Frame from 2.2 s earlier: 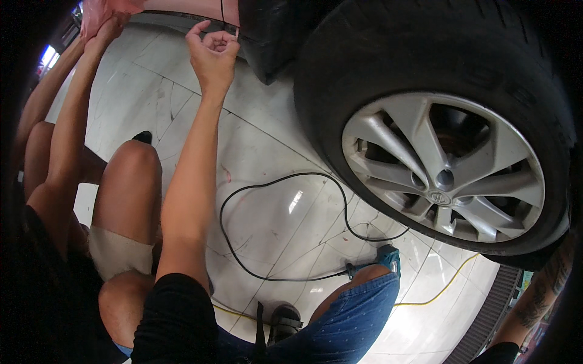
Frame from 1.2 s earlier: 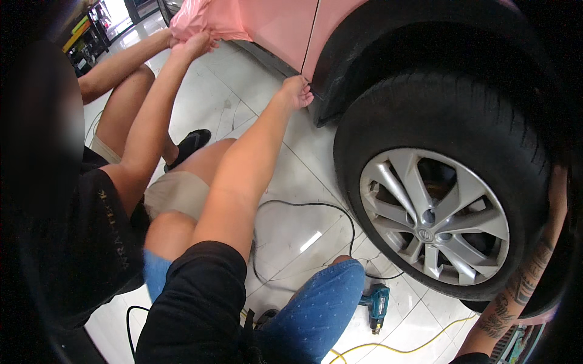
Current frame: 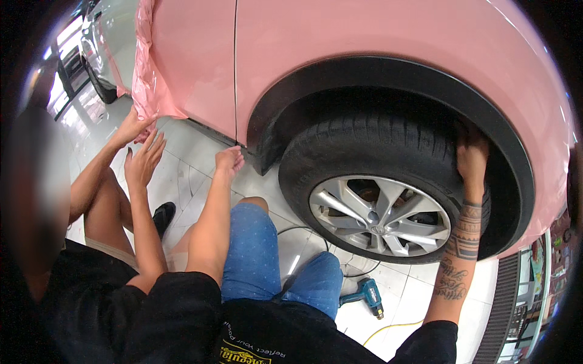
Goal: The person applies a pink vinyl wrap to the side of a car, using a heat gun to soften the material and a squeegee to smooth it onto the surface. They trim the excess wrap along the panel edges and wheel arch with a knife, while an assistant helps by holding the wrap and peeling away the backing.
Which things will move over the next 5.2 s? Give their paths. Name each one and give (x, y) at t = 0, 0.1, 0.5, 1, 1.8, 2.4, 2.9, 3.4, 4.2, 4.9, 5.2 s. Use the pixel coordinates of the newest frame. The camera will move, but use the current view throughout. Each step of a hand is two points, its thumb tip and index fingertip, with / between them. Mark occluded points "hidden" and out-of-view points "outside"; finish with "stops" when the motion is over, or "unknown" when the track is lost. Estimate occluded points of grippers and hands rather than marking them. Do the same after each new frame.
pink vinyl fender wrap: (364, 27) (367, 26) (298, 20) (373, 24) (291, 7) outside (361, 17) (377, 58) (357, 81) (384, 50) (384, 50)
slim metal utility knife: hidden (460, 129) (395, 282) (301, 340) (309, 358) hidden hidden hidden hidden hidden hidden
small pink vinyl strip: hidden hidden hidden hidden hidden hidden hidden (249, 146) (228, 158) (217, 104) (286, 289)
left hand: (238, 151)/(239, 147) (241, 153)/(242, 149) (239, 149)/(240, 148) (237, 147)/(239, 146) (239, 143)/(241, 142) (230, 139)/(233, 141) (236, 141)/(238, 144) (241, 148)/(242, 157) (235, 133)/(243, 141) (216, 86)/(227, 98) (233, 153)/(234, 151)
right hand: (461, 133)/(463, 123) (457, 133)/(464, 128) (400, 285)/(389, 293) (317, 350)/(315, 343) outside outside outside/(318, 339) (246, 147)/(239, 162) (227, 155)/(219, 169) (267, 94)/(225, 122) (330, 208)/(332, 219)

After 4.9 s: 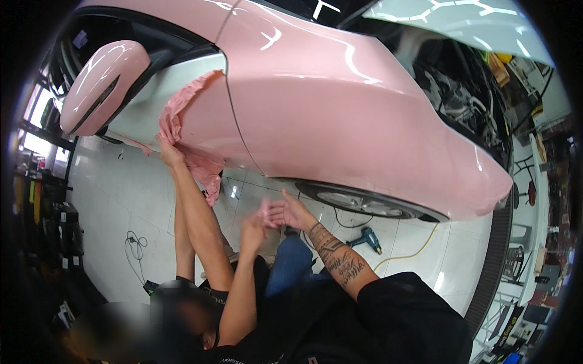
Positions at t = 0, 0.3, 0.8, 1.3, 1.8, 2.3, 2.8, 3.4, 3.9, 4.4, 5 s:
pink vinyl fender wrap: (342, 123) (342, 123) (348, 123) (343, 124) (349, 129) (380, 131) (356, 143) (320, 140) (323, 142) stops
small pink vinyl strip: (267, 212) (312, 261) (380, 271) (342, 247) (303, 221) (340, 256) (337, 262) hidden hidden hidden hidden
left hand: (268, 215)/(271, 211) (271, 205)/(269, 199) (268, 182)/(269, 180) (271, 184)/(267, 182) (267, 179)/(266, 178) (272, 189)/(266, 190) (265, 179)/(266, 179) (270, 184)/(270, 187) (269, 185)/(269, 187) (269, 187)/(268, 190) (267, 186)/(266, 186)
right hand: (283, 194)/(270, 210) (323, 224)/(326, 225) (381, 275)/(383, 274) (286, 204)/(287, 207) (305, 215)/(303, 217) (346, 249)/(342, 250) (338, 255)/(334, 257) (273, 181)/(268, 178) (264, 189)/(263, 187) (281, 180)/(275, 178) (281, 185)/(277, 184)

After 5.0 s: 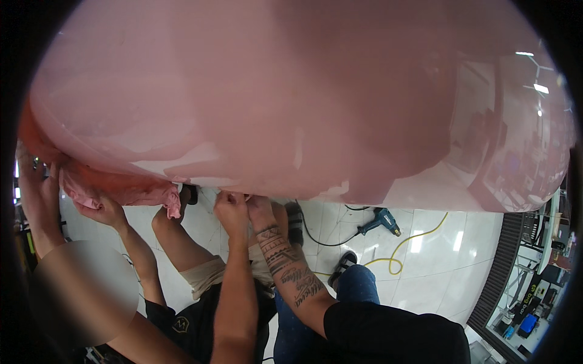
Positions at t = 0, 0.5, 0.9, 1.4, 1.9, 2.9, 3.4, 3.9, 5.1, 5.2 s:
pink vinyl fender wrap: (310, 105) (310, 105) (312, 104) (305, 101) (311, 97) (305, 100) (317, 94) (325, 99) (352, 68) (355, 68)
left hand: (232, 192)/(230, 191) (234, 189)/(238, 188) (236, 194)/(241, 193) (239, 192)/(241, 187) (233, 185)/(239, 184) (235, 194)/(242, 199) (232, 194)/(239, 196) (232, 205)/(241, 208) (190, 244)/(192, 235) (183, 223)/(192, 218)
right hand: (256, 181)/(249, 181) (255, 183)/(249, 183) (252, 183)/(246, 184) (253, 187)/(246, 188) (250, 182)/(243, 184) (251, 169)/(244, 172) (240, 166)/(234, 168) (259, 182)/(251, 184) (243, 216)/(239, 224) (239, 224)/(235, 232)

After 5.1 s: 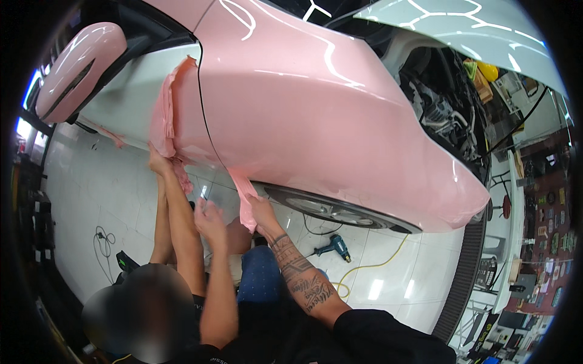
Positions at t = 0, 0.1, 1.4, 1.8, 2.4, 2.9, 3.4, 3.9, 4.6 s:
pink vinyl fender wrap: (323, 127) (325, 128) (321, 129) (329, 125) (330, 111) (321, 111) (317, 110) (353, 153) (353, 129)
left hand: (212, 200)/(211, 198) (209, 189)/(212, 190) (248, 206)/(250, 208) (228, 139)/(228, 159) (246, 164)/(245, 164) (228, 111)/(223, 126) (281, 177)/(282, 182) (256, 102)/(235, 125) (245, 120)/(243, 127)
right hand: (247, 193)/(242, 198) (244, 196)/(239, 202) (236, 166)/(241, 167) (243, 176)/(255, 177) (219, 133)/(231, 136) (231, 145)/(247, 149) (245, 92)/(254, 90) (242, 127)/(254, 131) (224, 98)/(230, 96)

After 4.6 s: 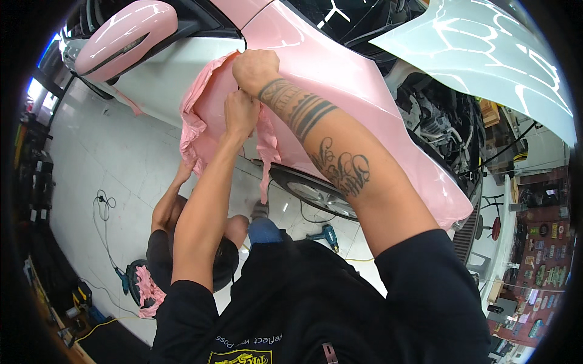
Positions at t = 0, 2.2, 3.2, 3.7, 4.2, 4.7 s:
pink vinyl fender wrap: (342, 105) (313, 137) (347, 101) (330, 109) (355, 118) (368, 134)
left hand: (256, 91)/(254, 98) (261, 39)/(254, 53) (277, 26)/(263, 42) (280, 37)/(276, 40) (282, 54)/(279, 56) (276, 69)/(278, 83)
right hand: (242, 73)/(246, 72) (259, 52)/(267, 59) (272, 40)/(276, 54) (269, 14)/(287, 21) (296, 36)/(302, 51) (303, 72)/(308, 90)

